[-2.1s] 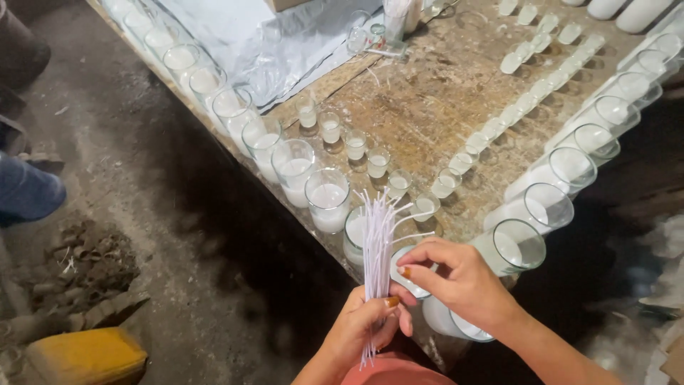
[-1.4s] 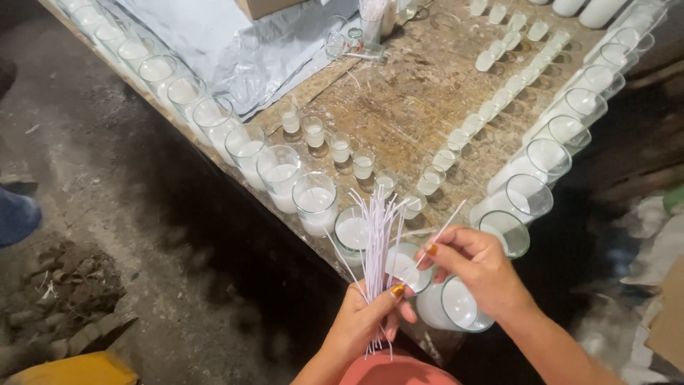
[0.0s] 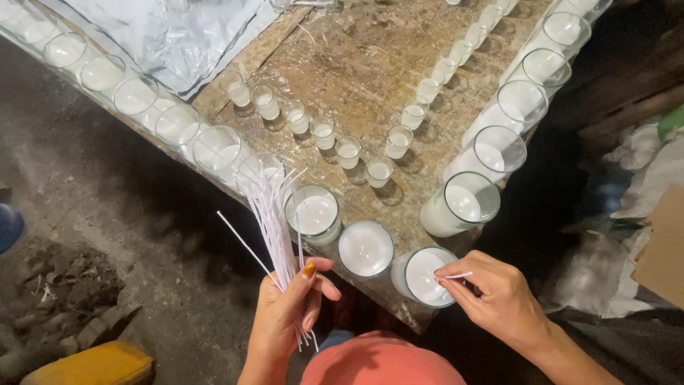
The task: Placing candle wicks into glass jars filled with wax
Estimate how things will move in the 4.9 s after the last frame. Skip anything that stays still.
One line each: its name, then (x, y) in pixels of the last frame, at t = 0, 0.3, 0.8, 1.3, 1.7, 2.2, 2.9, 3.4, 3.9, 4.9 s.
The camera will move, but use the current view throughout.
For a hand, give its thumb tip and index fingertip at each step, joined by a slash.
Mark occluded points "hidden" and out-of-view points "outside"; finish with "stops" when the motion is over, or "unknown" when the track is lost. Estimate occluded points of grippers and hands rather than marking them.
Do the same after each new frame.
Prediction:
bundle of white wicks: (282, 251) (285, 253) (323, 259) (348, 248) (420, 258) (426, 267) (451, 166) (385, 307) (368, 340) (366, 325)
single white wick: (453, 277) (444, 277) (434, 279) (418, 278) hidden hidden hidden hidden hidden hidden
single white wick: hidden hidden hidden hidden hidden (541, 193) (494, 212) (493, 158) (474, 180) (474, 192)
left hand: (308, 267)/(331, 265) (312, 268)/(336, 266) (348, 274)/(367, 279) (366, 272)/(388, 282) (441, 279)/(456, 295) (466, 282)/(478, 290) (497, 192)/(489, 190) (454, 259)/(450, 259) (438, 280)/(434, 276) (439, 279)/(433, 277)
right hand: (441, 280)/(440, 277) (436, 275)/(436, 277) (430, 283)/(436, 284) (449, 265)/(437, 258) (446, 274)/(444, 262) (576, 179)/(569, 181) (499, 203)/(495, 203) (490, 176)/(485, 172) (468, 192)/(470, 188) (467, 198)/(471, 194)

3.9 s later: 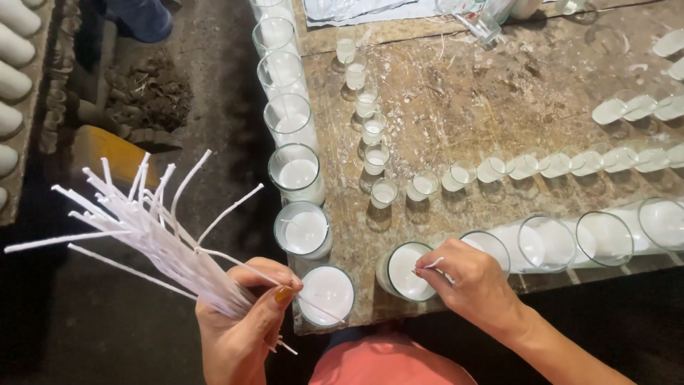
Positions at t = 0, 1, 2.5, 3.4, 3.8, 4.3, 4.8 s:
bundle of white wicks: (187, 267) (205, 262) (302, 240) (291, 232) stops
single white wick: (430, 265) (421, 274) (412, 273) stops
single white wick: hidden hidden (501, 253) (478, 262) (498, 255) (483, 262) (485, 261)
left hand: (284, 287)/(288, 283) (290, 289)/(292, 285) (371, 270)/(376, 255) (357, 263)/(363, 250) stops
right hand: (418, 270)/(421, 268) (414, 274)/(419, 274) (480, 261)/(485, 264) (477, 264)/(476, 261) (486, 262)/(486, 263) (476, 263)/(478, 264) (484, 263)/(483, 262)

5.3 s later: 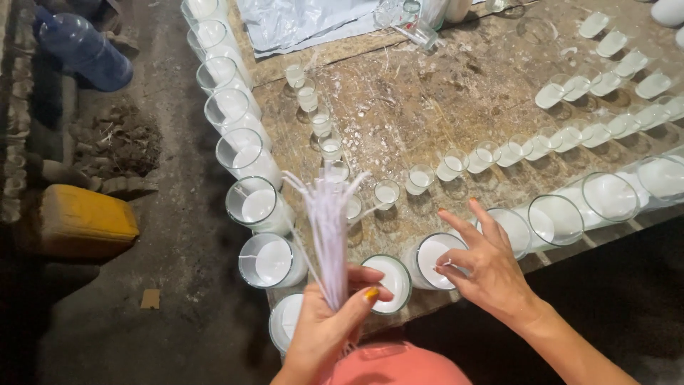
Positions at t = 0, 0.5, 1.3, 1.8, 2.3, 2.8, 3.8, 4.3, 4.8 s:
bundle of white wicks: (331, 257) (434, 245) (542, 214) (459, 209) (519, 217) (384, 269) (381, 261) (446, 234) (491, 211)
single white wick: hidden hidden hidden outside (658, 200) (538, 230) (506, 240) stops
left hand: (375, 290)/(381, 280) (467, 277)/(479, 278) (538, 256)/(526, 262) (508, 246)/(505, 244) (547, 259)/(541, 252) (443, 275)/(439, 254) (441, 274)/(437, 253) (483, 259)/(488, 250) (507, 253)/(508, 255)
right hand: (441, 269)/(443, 269) (497, 259)/(487, 246) (602, 252)/(576, 243) (626, 201)/(619, 188) (622, 223)/(614, 214) (526, 238)/(525, 232) (498, 244)/(501, 239) (518, 239)/(504, 220) (513, 238)/(529, 238)

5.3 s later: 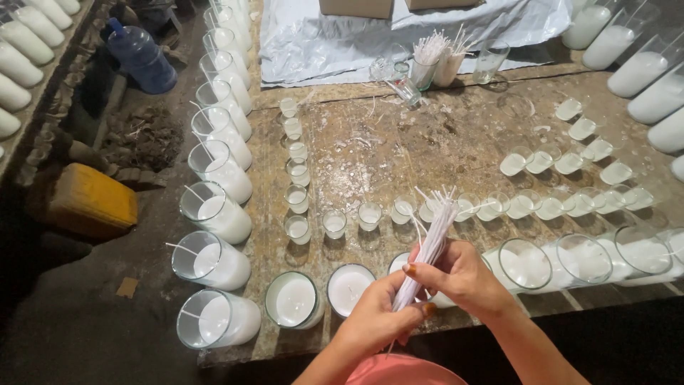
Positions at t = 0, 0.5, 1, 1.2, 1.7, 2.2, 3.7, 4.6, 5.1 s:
bundle of white wicks: (423, 262) (420, 256) (419, 259) (393, 254) (466, 241) (379, 249) (418, 246) (462, 245) (460, 222)
single white wick: hidden hidden (479, 231) (552, 206) (576, 224) (511, 257) (460, 277) stops
left hand: (430, 307)/(429, 277) (423, 288)/(418, 297) (412, 300)/(413, 305) (402, 288)/(401, 293) (498, 273)/(496, 281) (417, 278)/(416, 266) (432, 277)/(442, 274) (463, 287)/(468, 290) (494, 253)/(492, 252)
right hand: (409, 269)/(407, 269) (461, 251)/(461, 246) (481, 242)/(476, 238) (562, 202)/(564, 207) (522, 256)/(520, 256) (495, 274)/(495, 267) (459, 283)/(459, 279) (545, 182)/(540, 174) (525, 242)/(524, 237)

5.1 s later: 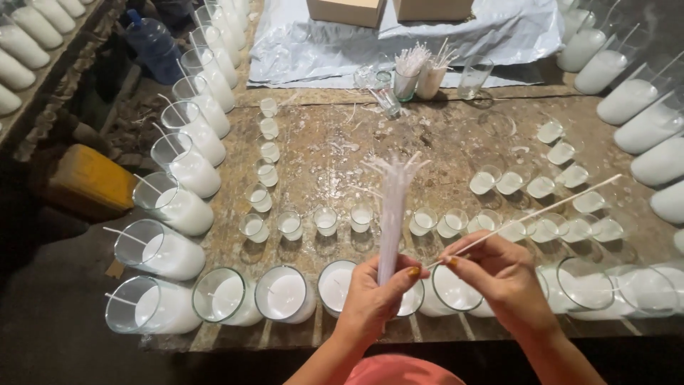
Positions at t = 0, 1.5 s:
bundle of white wicks: (390, 235) (330, 241)
single white wick: (526, 219) (474, 286)
left hand: (416, 270)/(418, 268) (358, 278)/(368, 271)
right hand: (448, 261)/(449, 257) (466, 293)/(464, 287)

